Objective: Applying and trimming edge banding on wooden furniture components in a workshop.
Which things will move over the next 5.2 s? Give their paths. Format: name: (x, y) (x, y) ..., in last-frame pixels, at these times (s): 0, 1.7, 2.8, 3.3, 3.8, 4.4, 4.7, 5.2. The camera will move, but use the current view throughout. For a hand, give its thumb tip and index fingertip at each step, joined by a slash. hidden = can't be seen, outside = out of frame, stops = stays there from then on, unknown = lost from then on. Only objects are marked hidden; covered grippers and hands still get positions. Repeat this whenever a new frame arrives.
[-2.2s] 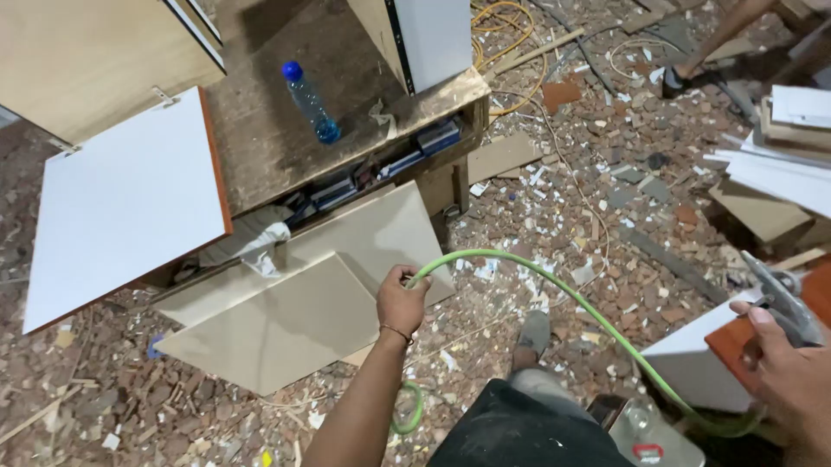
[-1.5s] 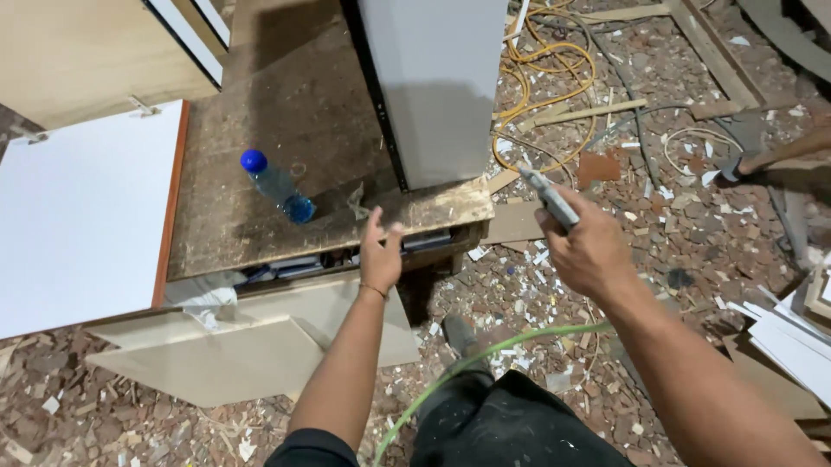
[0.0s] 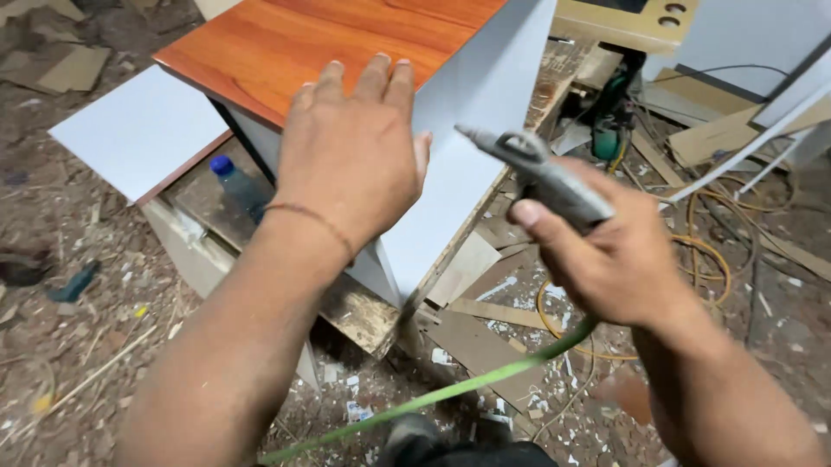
grey metal air blow gun: (545, 175) (387, 267) (507, 100) (454, 217) (444, 223) (513, 153) (576, 42) (515, 149)
green air hose: (454, 389) (419, 381) (418, 283) (411, 355) (418, 355) (464, 295) (460, 242) (468, 278)
left hand: (422, 136)/(399, 59) (332, 135)/(311, 139) (323, 167)/(335, 116) (305, 153)/(333, 100) (306, 127)/(296, 132) (319, 126)/(333, 88) (332, 142)/(330, 86) (393, 126)/(320, 74)
right hand: (527, 218)/(519, 210) (395, 277)/(383, 268) (492, 108)/(490, 109) (456, 216)/(448, 220) (443, 227)/(434, 226) (506, 174)/(486, 152) (558, 55)/(554, 43) (531, 161)/(505, 149)

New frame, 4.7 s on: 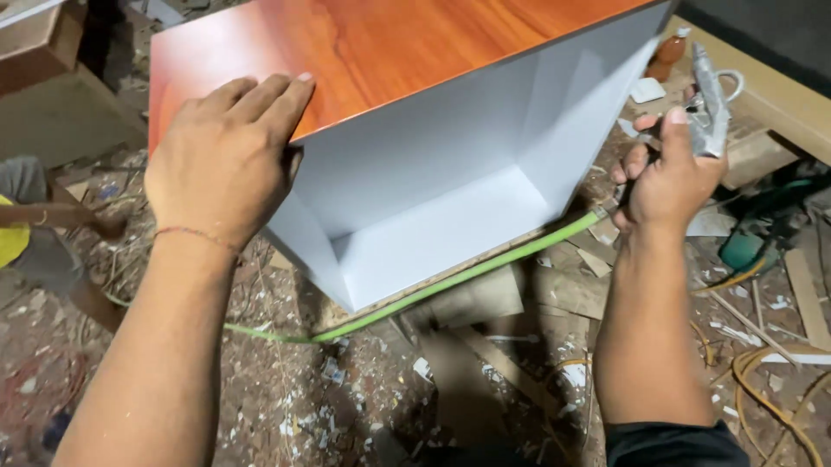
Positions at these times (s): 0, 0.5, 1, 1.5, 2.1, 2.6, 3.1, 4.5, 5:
grey metal air blow gun: (708, 106) (515, 227) (440, 272) (575, 231) (579, 261) (584, 258) (629, 205) hidden hidden
green air hose: (441, 283) (369, 348) (369, 388) (426, 353) (451, 358) (451, 346) (491, 365) hidden hidden
left hand: (293, 144)/(304, 83) (355, 152)/(309, 63) (369, 151)/(359, 75) (227, 206)/(196, 155) (263, 251)/(265, 256) (248, 262)/(247, 268) (210, 342)/(208, 349) unknown
right hand: (668, 117)/(680, 95) (521, 252)/(508, 219) (443, 299)/(433, 281) (552, 236)/(555, 215) (561, 263)/(559, 257) (571, 258)/(574, 253) (625, 217)/(608, 201) (597, 206)/(599, 204) (595, 213)/(604, 209)

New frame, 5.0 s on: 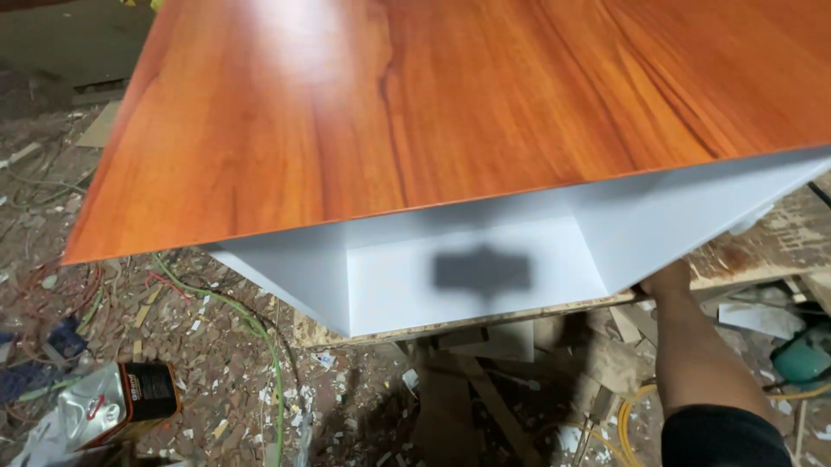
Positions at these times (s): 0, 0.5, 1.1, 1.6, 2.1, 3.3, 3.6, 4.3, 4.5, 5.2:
grey metal air blow gun: hidden (274, 406) (223, 288) (273, 131) (432, 116) (396, 149) (397, 149) (397, 141) (395, 138) (439, 159)
green air hose: hidden (192, 317) (14, 304) (73, 194) (238, 138) (280, 119) (285, 121) (275, 117) (273, 130) (315, 165)
right hand: (634, 257)/(645, 255) (635, 378)/(643, 380) (312, 399)/(321, 368) (305, 239)/(310, 229) (415, 170)/(425, 171) (379, 192)/(408, 202) (377, 194)/(402, 203) (381, 190)/(406, 199) (382, 190)/(408, 199) (442, 214)/(448, 217)

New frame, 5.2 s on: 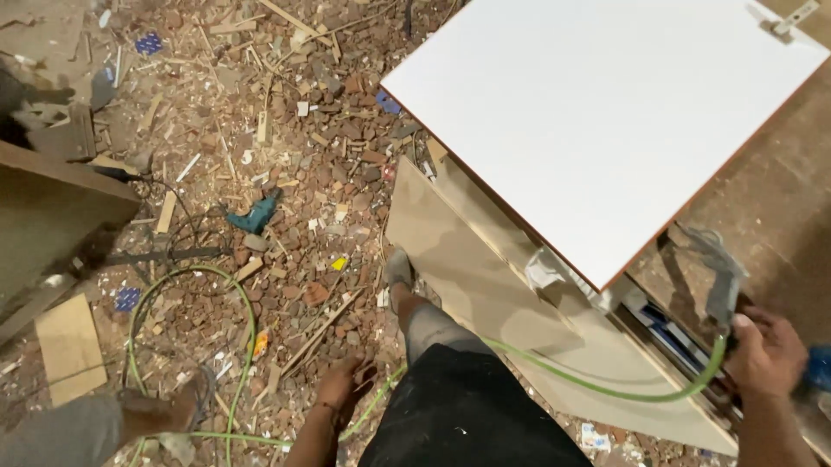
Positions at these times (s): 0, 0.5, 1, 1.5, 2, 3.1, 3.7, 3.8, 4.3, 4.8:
grey metal air blow gun: (718, 270) (717, 333) stops
green air hose: (591, 384) (607, 318) stops
small dark trimming blade: hidden (607, 220) (579, 201) (581, 212) (706, 231) (827, 118) (820, 120) (821, 123) (786, 163) (731, 215)
left hand: (358, 352)/(366, 352) (315, 178)/(321, 178) (448, 159)/(461, 142) (571, 170)/(584, 145) (592, 160)/(610, 124) (592, 162)/(605, 128) (593, 161)/(607, 126) (594, 160)/(609, 125) (603, 154)/(616, 120) (603, 153)/(620, 118)
right hand: (746, 324)/(749, 321) (604, 224)/(621, 214) (575, 203)/(588, 193) (581, 212)/(592, 206) (707, 238)/(713, 228) outside (829, 129)/(825, 122) (827, 132)/(822, 126) (793, 173)/(789, 167) (739, 227)/(736, 221)

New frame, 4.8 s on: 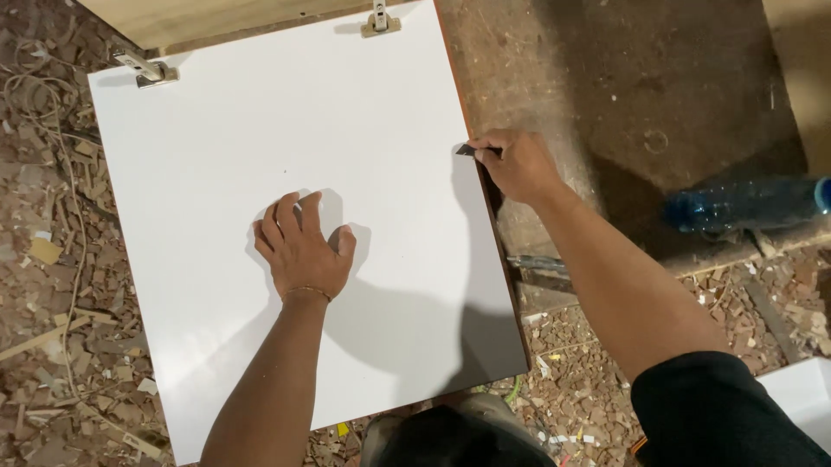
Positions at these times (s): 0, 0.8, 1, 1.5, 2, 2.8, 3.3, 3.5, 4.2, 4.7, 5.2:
small dark trimming blade: (467, 149) (514, 262) (513, 270) (542, 194) (480, 203) (485, 211) (500, 271) (498, 260) (526, 316) (546, 322) (530, 323)
left hand: (343, 232)/(315, 197) (343, 224)/(311, 189) (341, 223)/(309, 191) (339, 225)/(309, 191) (338, 225)/(306, 190) (335, 223)/(303, 188) (335, 219)/(302, 183) (336, 217)/(305, 182) (346, 201)/(314, 166) (371, 215)/(338, 154) (379, 215)/(343, 153)
right hand: (482, 154)/(475, 146) (526, 262)/(527, 249) (521, 285)/(519, 275) (552, 203)/(553, 191) (493, 207)/(491, 200) (501, 216)/(496, 207) (516, 277)/(514, 270) (513, 262)/(513, 255) (539, 325)/(542, 316) (554, 336)/(555, 329) (532, 334)/(534, 329)

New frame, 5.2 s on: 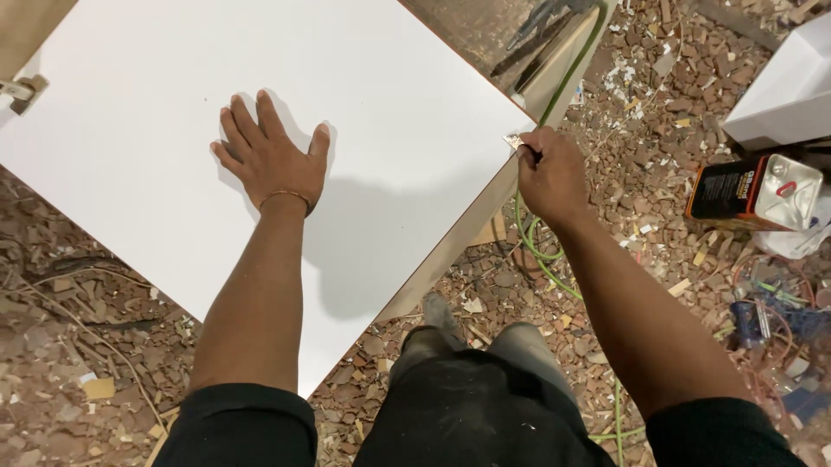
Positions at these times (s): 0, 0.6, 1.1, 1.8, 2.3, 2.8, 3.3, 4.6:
small dark trimming blade: (515, 141) (449, 194) (461, 185) (377, 276) (361, 274) (370, 266) (383, 265) (335, 212)
left hand: (323, 130)/(258, 96) (324, 99)/(264, 54) (333, 86)/(277, 39) (368, 105)/(331, 47) (351, 142)/(363, 113) (299, 144)/(300, 73) (295, 145)/(308, 75) (149, 95)/(149, 106)
right hand: (524, 150)/(522, 145) (455, 203)/(454, 206) (465, 198)/(467, 198) (380, 291)/(384, 280) (361, 285)/(367, 276) (369, 280)/(375, 271) (378, 276)/(387, 273) (327, 217)/(339, 222)

